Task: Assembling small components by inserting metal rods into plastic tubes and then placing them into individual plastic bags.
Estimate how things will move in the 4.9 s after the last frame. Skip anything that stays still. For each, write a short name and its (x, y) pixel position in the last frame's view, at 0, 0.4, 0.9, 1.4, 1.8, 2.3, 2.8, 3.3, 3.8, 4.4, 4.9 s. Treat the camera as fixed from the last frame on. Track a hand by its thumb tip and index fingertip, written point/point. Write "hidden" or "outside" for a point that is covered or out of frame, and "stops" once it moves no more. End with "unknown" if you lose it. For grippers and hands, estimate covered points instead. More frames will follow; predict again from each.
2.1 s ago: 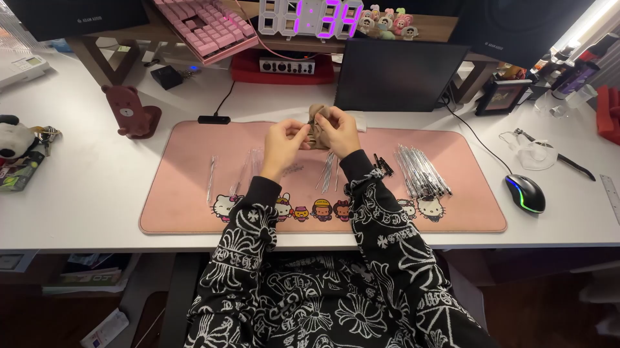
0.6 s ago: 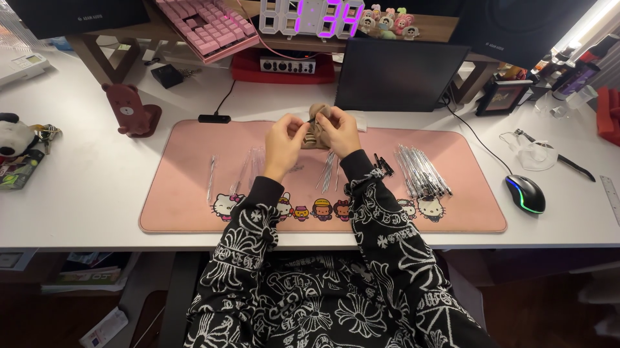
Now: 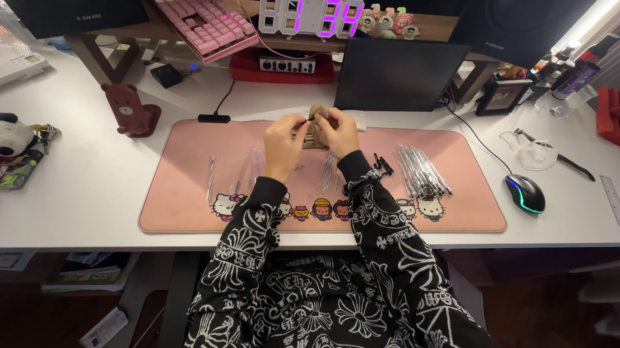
black pen plunger: (310, 120) (304, 117) (301, 117) hidden hidden hidden hidden hidden hidden hidden (299, 109)
left hand: (309, 121)/(308, 123) (299, 114)/(298, 114) (294, 113)/(297, 112) (311, 124)/(311, 124) (315, 125)/(313, 127) (314, 131)/(311, 126) (313, 131)/(312, 127) (314, 132)/(313, 129) (312, 130)/(312, 128) (312, 130)/(312, 128) (296, 120)/(297, 119)
right hand: (314, 115)/(317, 121) (314, 115)/(318, 122) (315, 113)/(316, 116) (315, 114)/(314, 116) (314, 117)/(314, 123) (312, 115)/(312, 122) (320, 110)/(319, 122) (314, 114)/(319, 122) (319, 111)/(318, 122) (318, 111)/(318, 122) (315, 116)/(316, 108)

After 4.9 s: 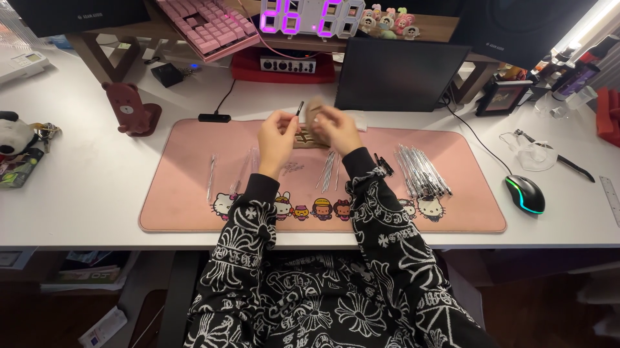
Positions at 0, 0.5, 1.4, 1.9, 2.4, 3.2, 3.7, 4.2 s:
tan sock with printed lettering: (313, 126) (312, 142) stops
black pen plunger: (299, 108) (311, 112) (317, 118) (315, 115) (327, 112) (330, 117) (328, 118) (325, 120)
clear pen barrel with refill: (211, 177) (211, 177) hidden hidden (315, 140) (313, 149) stops
left hand: (297, 120)/(297, 118) (309, 123)/(307, 122) (216, 157)/(195, 154) (226, 143)/(217, 147) (321, 121)/(322, 121) (320, 136)/(321, 130) stops
right hand: (315, 116)/(317, 107) (307, 120)/(305, 114) (324, 112)/(324, 114) (325, 112)/(323, 106) (335, 105)/(335, 99) (337, 102)/(338, 101) (334, 103)/(336, 102) (328, 107)/(329, 107)

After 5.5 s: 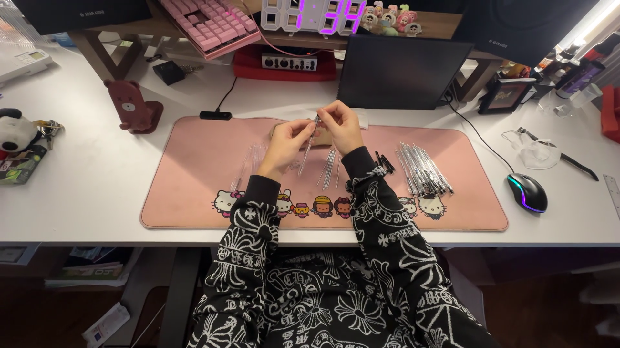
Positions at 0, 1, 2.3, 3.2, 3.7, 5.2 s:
black pen plunger: (318, 118) (316, 106) (319, 104) (307, 118) (314, 129) (315, 127)
clear pen barrel with refill: (309, 146) (313, 133) (313, 129) (287, 110) (300, 118) (296, 116)
left hand: (315, 124)/(318, 122) (317, 128)/(318, 124) (318, 128)/(316, 122) (276, 104)/(284, 105) (293, 109)/(301, 112) (285, 105)/(294, 110)
right hand: (318, 110)/(320, 112) (313, 114)/(317, 96) (314, 115)/(320, 91) (313, 117)/(313, 116) (318, 138)/(300, 118) (336, 106)/(305, 104)

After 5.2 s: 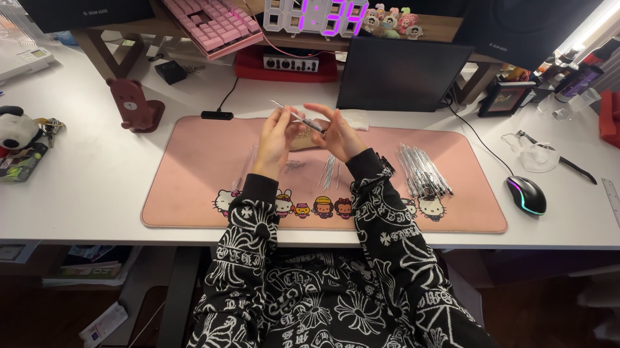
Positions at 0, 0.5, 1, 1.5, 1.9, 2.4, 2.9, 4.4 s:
black pen plunger: (317, 128) (297, 155) (299, 113) (272, 104) (313, 105) (339, 106) (312, 114) (297, 123)
clear pen barrel with refill: (298, 117) (309, 136) (316, 107) (292, 110) (308, 130) (316, 119) (296, 108) (317, 113)
left hand: (287, 105)/(296, 111) (315, 118)/(323, 128) (273, 99)/(305, 107) (293, 108)/(298, 107) (308, 118)/(318, 123) (281, 104)/(315, 117) (296, 109)/(301, 104) (284, 109)/(311, 112)
right hand: (338, 107)/(307, 105) (317, 112)/(310, 115) (344, 98)/(335, 99) (316, 115)/(313, 112) (325, 108)/(314, 106) (335, 102)/(332, 107) (318, 113)/(317, 111) (329, 104)/(320, 107)

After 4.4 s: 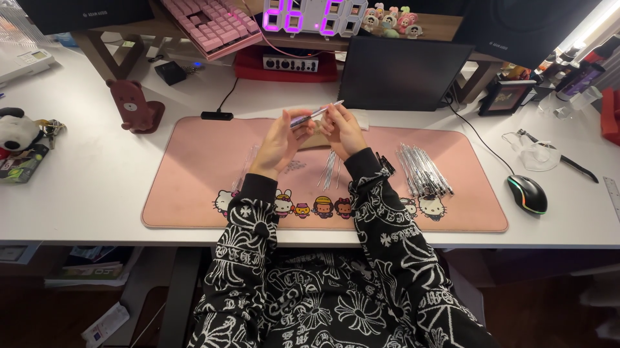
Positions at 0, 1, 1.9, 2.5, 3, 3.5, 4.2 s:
black pen plunger: (297, 123) (294, 121) (270, 106) (326, 102) (336, 100) (332, 100) (312, 121)
clear pen barrel with refill: (317, 113) (315, 112) (294, 113) (313, 127) (318, 118) (310, 103) (295, 112)
left hand: (284, 109)/(311, 112) (274, 103)/(305, 112) (292, 110)/(301, 109) (312, 118)/(323, 131) (304, 115)/(317, 117) (287, 109)/(294, 101) (290, 108)/(299, 108)
right hand: (329, 104)/(320, 106) (330, 103)/(321, 105) (305, 127)/(303, 110) (326, 109)/(316, 104) (336, 101)/(332, 99) (336, 101)/(334, 102) (320, 121)/(302, 107)

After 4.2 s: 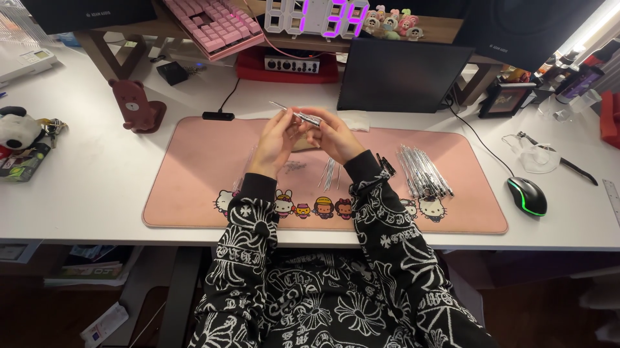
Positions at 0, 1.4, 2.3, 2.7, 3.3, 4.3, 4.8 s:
tan sock with printed lettering: (302, 142) (302, 142) (302, 142) (302, 142) (302, 142) (319, 132) (317, 126)
clear pen barrel with refill: (295, 113) (301, 116) (414, 151) (420, 172) hidden hidden hidden
clear pen barrel with refill: (241, 178) (241, 178) (241, 178) (241, 178) (239, 172) (241, 127) (298, 95)
left hand: (290, 109)/(299, 109) (298, 111)/(309, 110) (289, 133)/(297, 126) (229, 163)/(217, 164) (239, 171)/(228, 178) (237, 145)/(233, 149) (295, 112)/(291, 115)
right hand: (320, 122)/(302, 108) (330, 117)/(305, 118) (414, 162)/(421, 161) (426, 173)/(433, 170) (401, 158)/(412, 154) (279, 134)/(282, 130) (320, 106)/(320, 101)

